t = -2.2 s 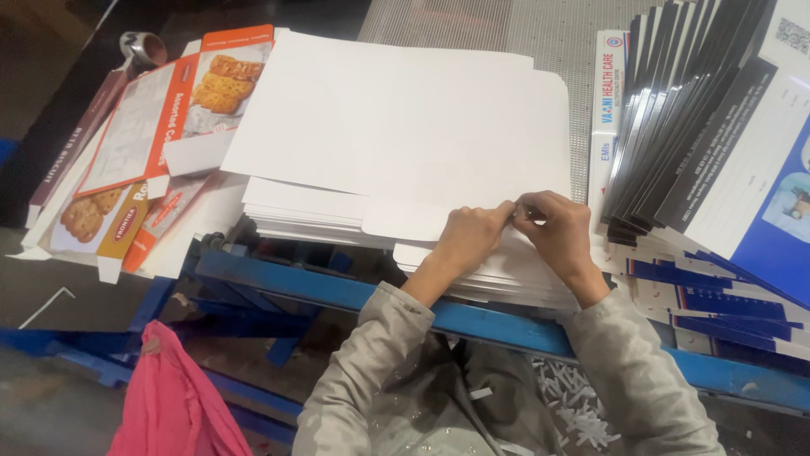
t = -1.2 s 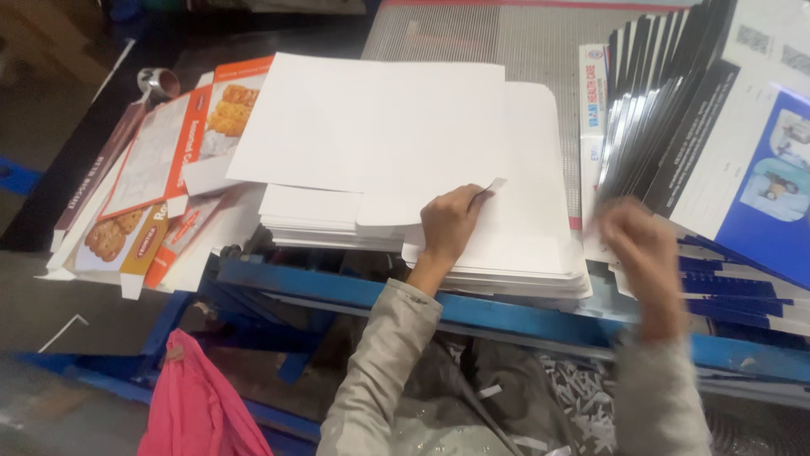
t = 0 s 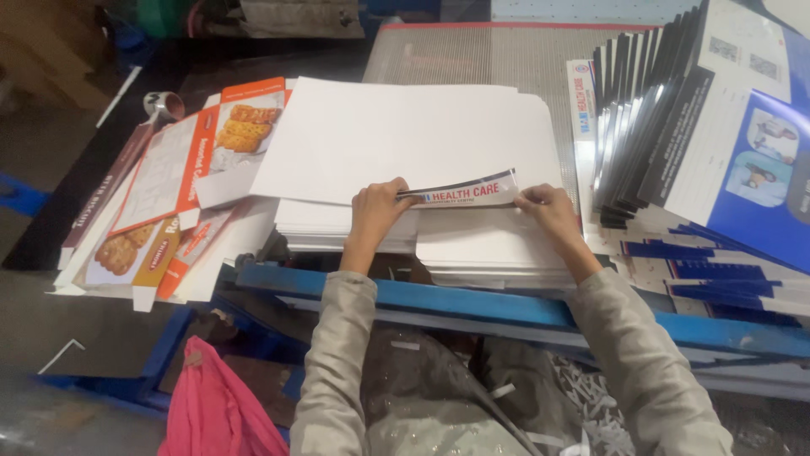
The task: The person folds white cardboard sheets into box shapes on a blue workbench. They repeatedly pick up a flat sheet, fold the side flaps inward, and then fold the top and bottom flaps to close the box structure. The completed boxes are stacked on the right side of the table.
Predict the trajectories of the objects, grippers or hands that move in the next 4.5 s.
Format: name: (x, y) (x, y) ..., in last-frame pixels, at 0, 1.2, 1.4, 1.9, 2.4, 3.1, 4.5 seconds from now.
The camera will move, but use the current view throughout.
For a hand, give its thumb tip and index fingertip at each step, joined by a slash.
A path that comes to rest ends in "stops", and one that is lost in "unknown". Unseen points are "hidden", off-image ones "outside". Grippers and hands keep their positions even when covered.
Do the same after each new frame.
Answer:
white cardboard folder with blue printed side: (395, 146) (391, 159) (391, 155) (386, 153) (386, 157) (392, 150) (429, 175)
left hand: (428, 201)/(408, 197) (436, 194)/(433, 171) (435, 193)/(433, 170) (431, 199)/(431, 173) (470, 202)/(462, 168) (471, 194)/(473, 173) (514, 280)/(506, 238)
right hand: (517, 200)/(519, 197) (523, 192)/(528, 195) (510, 183)/(516, 146) (445, 191)/(453, 154) (454, 179)/(458, 149) (459, 164)/(469, 123) (514, 263)/(513, 252)

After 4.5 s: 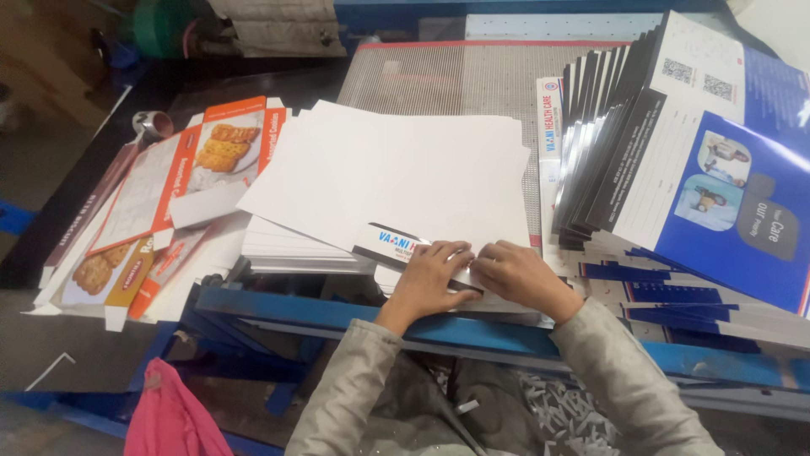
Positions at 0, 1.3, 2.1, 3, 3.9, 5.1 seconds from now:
white cardboard folder with blue printed side: (390, 190) (377, 222) (277, 162) (733, 163) (708, 141) (761, 139)
stack of folded blue and black folders: (626, 158) (626, 158) (626, 158) (629, 158) (617, 162) (643, 146)
left hand: (477, 296)/(470, 253) (432, 300)/(447, 305) (59, 164)/(70, 118) (592, 220)/(581, 209) (581, 232)/(573, 225) (627, 244)/(619, 206)
right hand: (474, 280)/(474, 269) (459, 314)/(461, 312) (463, 307)/(428, 324) (674, 237)/(668, 193) (610, 110)/(637, 91) (609, 141)/(631, 107)

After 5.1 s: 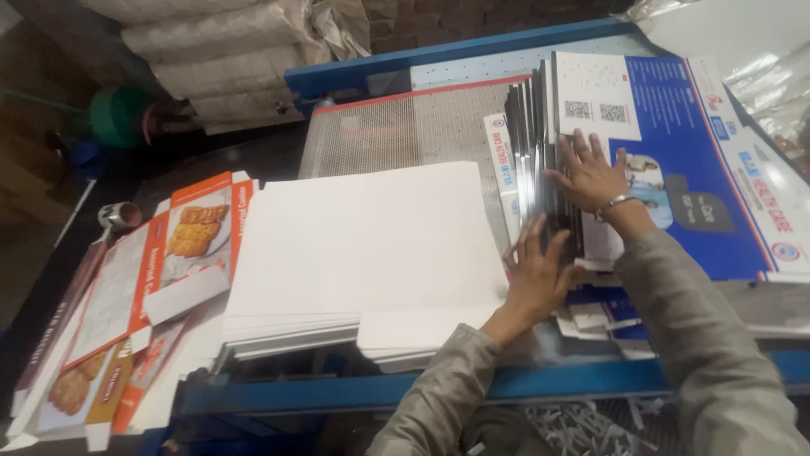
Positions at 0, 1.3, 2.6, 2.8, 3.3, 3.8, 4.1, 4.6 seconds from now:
white cardboard folder with blue printed side: (671, 165) (603, 198) stops
white die-cut cardboard sheet: (367, 251) (337, 251) (348, 245) (350, 244) (352, 240) (350, 244) (348, 242) (341, 248)
stack of folded blue and black folders: (576, 177) (548, 212) stops
left hand: (580, 269)/(567, 234) (438, 335)/(442, 322) (433, 331)/(437, 319) (434, 332)/(437, 320) (434, 332)/(435, 323) (433, 329)/(433, 322) (432, 331)/(431, 323) (420, 333)/(416, 326)
right hand: (547, 173)/(561, 138) (461, 321)/(460, 311) (436, 335)/(428, 320) (435, 331)/(430, 321) (434, 332)/(438, 329) (433, 331)/(430, 317) (440, 325)/(444, 313) (470, 353)/(468, 339)

